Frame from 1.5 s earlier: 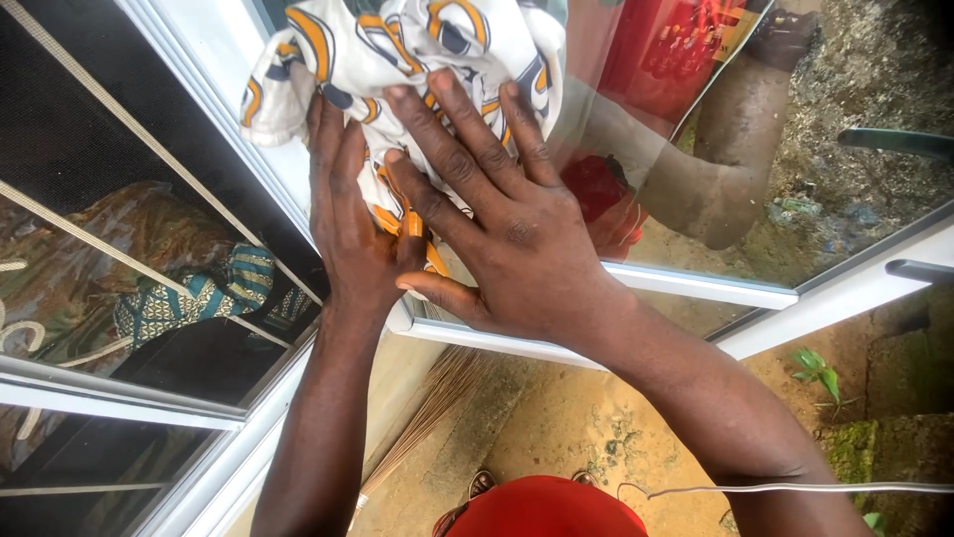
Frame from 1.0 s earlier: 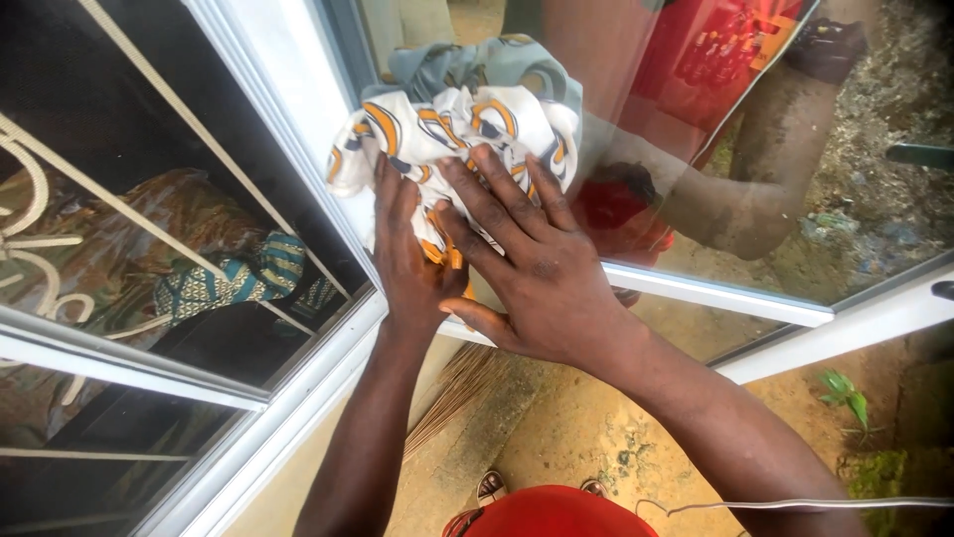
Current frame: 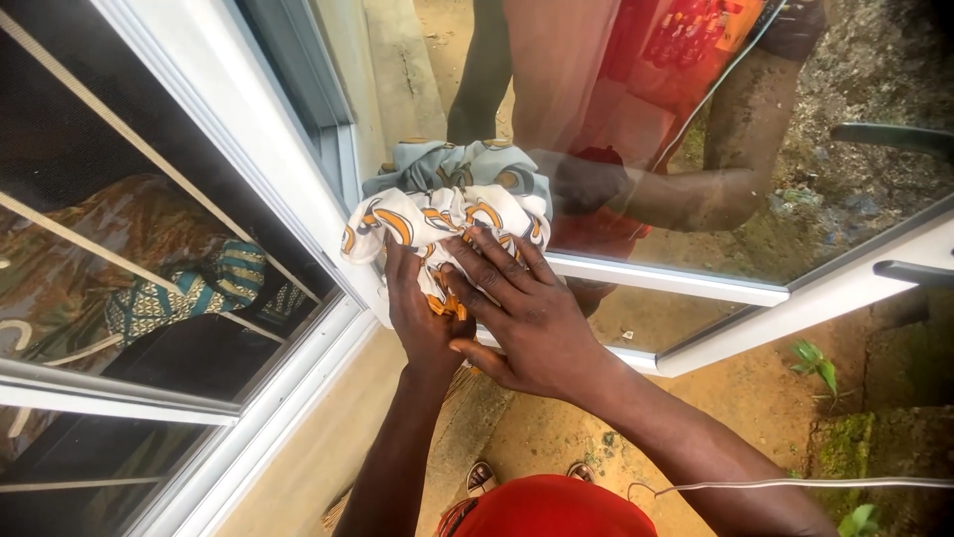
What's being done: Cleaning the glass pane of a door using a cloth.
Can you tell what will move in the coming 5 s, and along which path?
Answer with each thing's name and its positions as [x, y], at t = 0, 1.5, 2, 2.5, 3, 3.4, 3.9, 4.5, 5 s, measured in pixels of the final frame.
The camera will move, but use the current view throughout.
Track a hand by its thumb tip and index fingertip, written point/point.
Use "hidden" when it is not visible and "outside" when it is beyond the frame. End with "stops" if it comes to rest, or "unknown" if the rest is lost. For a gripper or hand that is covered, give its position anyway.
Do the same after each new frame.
white cloth with orange and dark pattern: [444, 239] [566, 281] [590, 290] [611, 296] [624, 290] [624, 270] [610, 223] [584, 142] [570, 94]
left hand: [462, 276]/[415, 247] [576, 348]/[546, 276] [605, 341]/[579, 283] [609, 333]/[609, 292] [627, 331]/[621, 288] [638, 305]/[620, 261] [631, 268]/[608, 219] [616, 211]/[572, 146] [610, 180]/[560, 93]
right hand: [454, 350]/[449, 273] [560, 367]/[576, 306] [586, 373]/[606, 316] [609, 378]/[632, 325] [655, 391]/[669, 339] [750, 409]/[758, 365] [676, 364]/[694, 296] [617, 347]/[646, 257] [581, 326]/[616, 196]

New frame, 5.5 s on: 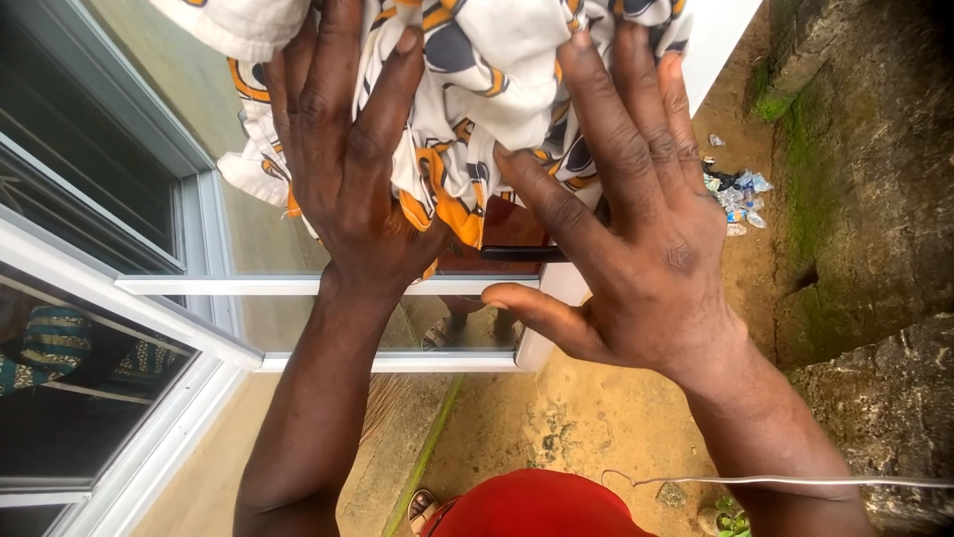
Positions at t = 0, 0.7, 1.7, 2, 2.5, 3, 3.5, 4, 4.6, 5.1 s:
white cloth with orange and dark pattern: [440, 90] [436, 82] [329, 74] [298, 71] [253, 59] [195, 62] [145, 81] [165, 109] [220, 189] [265, 236]
left hand: [474, 145]/[412, 59] [468, 148]/[392, 49] [378, 133]/[282, 38] [345, 124]/[244, 24] [316, 111]/[173, 1] [266, 113]/[95, 5] [233, 136]/[51, 42] [251, 172]/[118, 118] [289, 227]/[187, 186] [316, 272]/[235, 245]
right hand: [477, 307]/[502, 160] [476, 295]/[490, 144] [401, 287]/[403, 140] [382, 284]/[378, 130] [353, 262]/[328, 105] [300, 258]/[261, 96] [263, 274]/[211, 126] [276, 307]/[234, 184] [310, 344]/[289, 251] [341, 367]/[321, 287]

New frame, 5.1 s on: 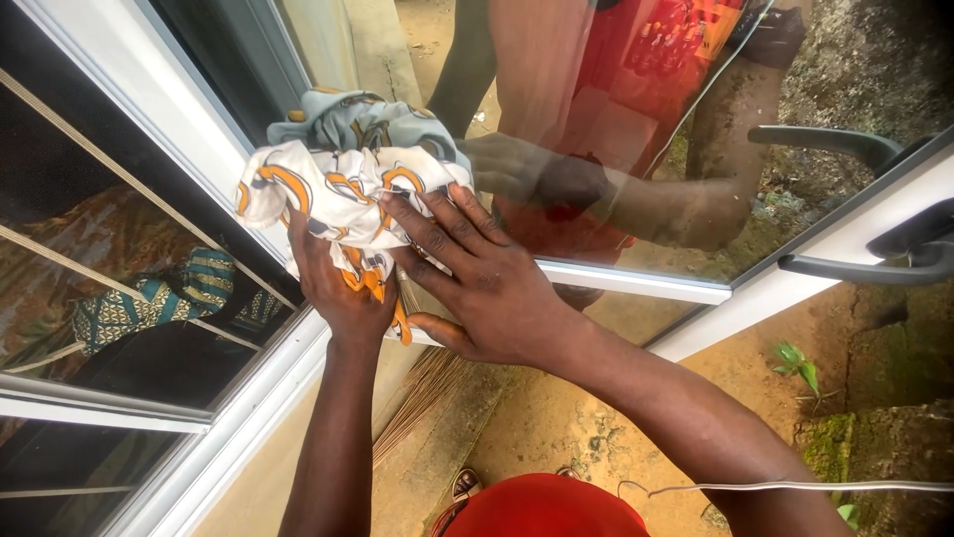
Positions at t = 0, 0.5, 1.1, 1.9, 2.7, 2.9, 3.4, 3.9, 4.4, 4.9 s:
white cloth with orange and dark pattern: [358, 201] [381, 239] [418, 255] [405, 180] [306, 96] [292, 85] [312, 144] [384, 216] [434, 255] [482, 272]
left hand: [394, 240]/[331, 207] [411, 272]/[363, 246] [448, 285]/[396, 246] [458, 226]/[379, 180] [382, 175]/[280, 106] [366, 167]/[266, 105] [367, 201]/[281, 154] [420, 261]/[360, 228] [464, 289]/[413, 259] [506, 310]/[453, 271]
right hand: [409, 324]/[401, 251] [428, 344]/[423, 277] [462, 356]/[462, 296] [451, 322]/[461, 246] [379, 281]/[369, 189] [369, 273]/[359, 185] [378, 289]/[375, 224] [426, 335]/[428, 273] [468, 350]/[472, 300] [514, 358]/[518, 312]

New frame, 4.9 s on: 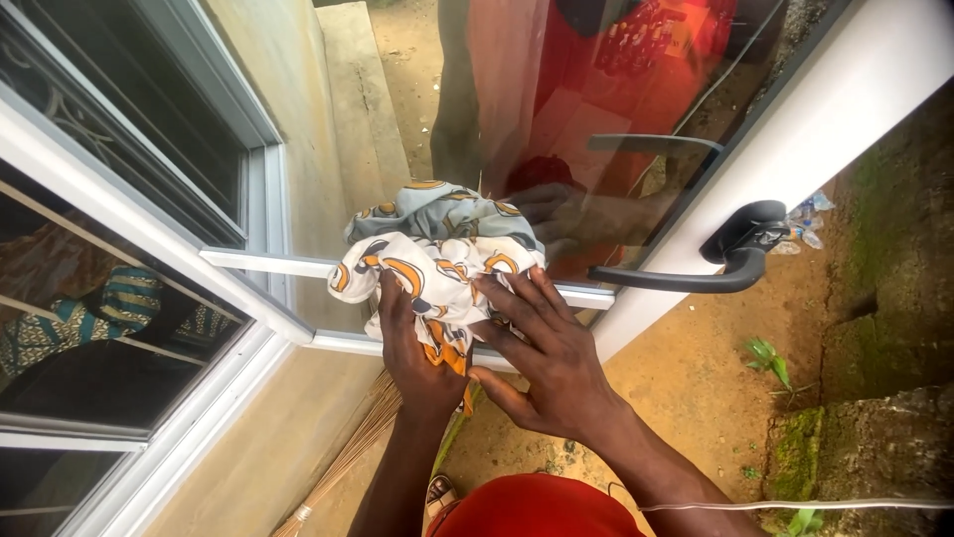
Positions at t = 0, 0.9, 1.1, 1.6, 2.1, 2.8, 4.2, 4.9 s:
white cloth with orange and dark pattern: [437, 286] [471, 263] [468, 254] [451, 226] [446, 184] [546, 124] [543, 117] [289, 75]
left hand: [466, 325]/[406, 287] [501, 298]/[449, 260] [502, 286]/[445, 255] [495, 260]/[433, 220] [496, 221]/[439, 176] [603, 229]/[563, 117] [612, 159]/[606, 49] [343, 116]/[268, 60]
right hand: [472, 378]/[475, 328] [513, 365]/[522, 318] [511, 368]/[513, 310] [502, 366]/[495, 301] [505, 325]/[509, 288] [580, 238]/[650, 171] [568, 198]/[693, 78] [295, 198]/[312, 41]

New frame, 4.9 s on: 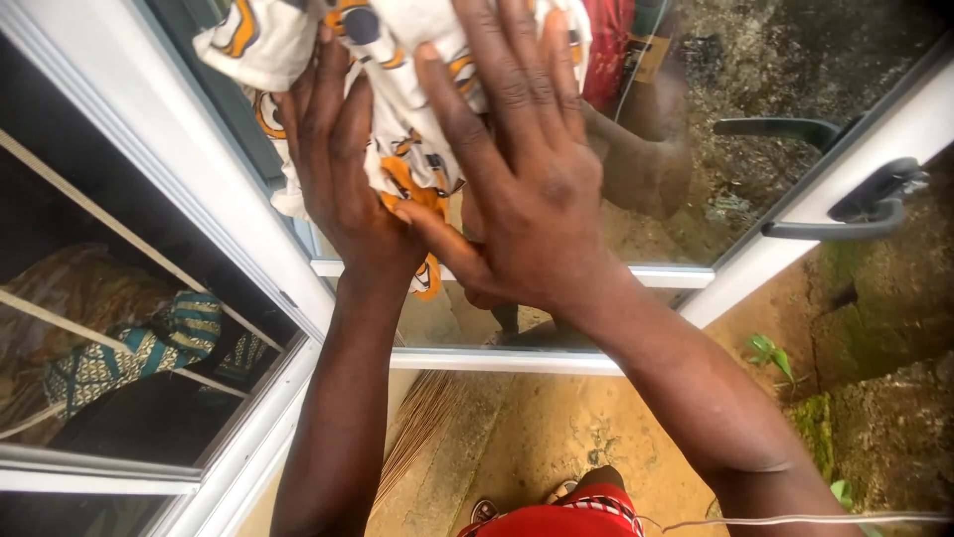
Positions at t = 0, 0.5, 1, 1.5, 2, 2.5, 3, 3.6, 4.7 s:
white cloth with orange and dark pattern: [395, 90] [320, 176] [354, 261] [428, 294] [493, 301] [547, 310] [562, 307] [548, 291] [578, 151]
left hand: [427, 128]/[371, 79] [337, 205]/[279, 179] [366, 287]/[326, 273] [437, 320]/[401, 293] [523, 340]/[481, 298] [558, 366]/[541, 304] [577, 359]/[561, 295] [562, 347]/[542, 278] [613, 220]/[588, 137]
right hand: [399, 201]/[430, 56] [330, 272]/[305, 169] [364, 334]/[344, 264] [449, 357]/[441, 293] [521, 361]/[523, 302] [579, 371]/[587, 314] [598, 365]/[609, 308] [592, 366]/[598, 301] [601, 314]/[621, 227]

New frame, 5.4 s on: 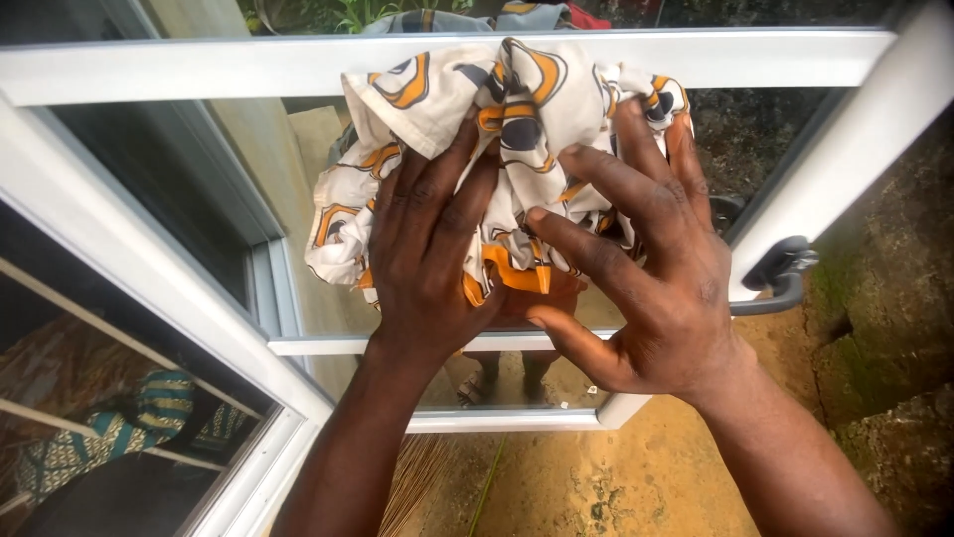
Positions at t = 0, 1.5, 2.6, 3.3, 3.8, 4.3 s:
white cloth with orange and dark pattern: [499, 164] [321, 197] [383, 328] [412, 359] [496, 363] [562, 359]
left hand: [536, 241]/[493, 154] [365, 277]/[278, 205] [416, 365]/[362, 335] [461, 410]/[396, 368] [535, 409]/[482, 368] [589, 406]/[550, 362]
right hand: [524, 311]/[538, 226] [355, 314]/[325, 256] [416, 407]/[401, 365] [459, 432]/[443, 393] [539, 419]/[526, 390] [602, 415]/[591, 387]

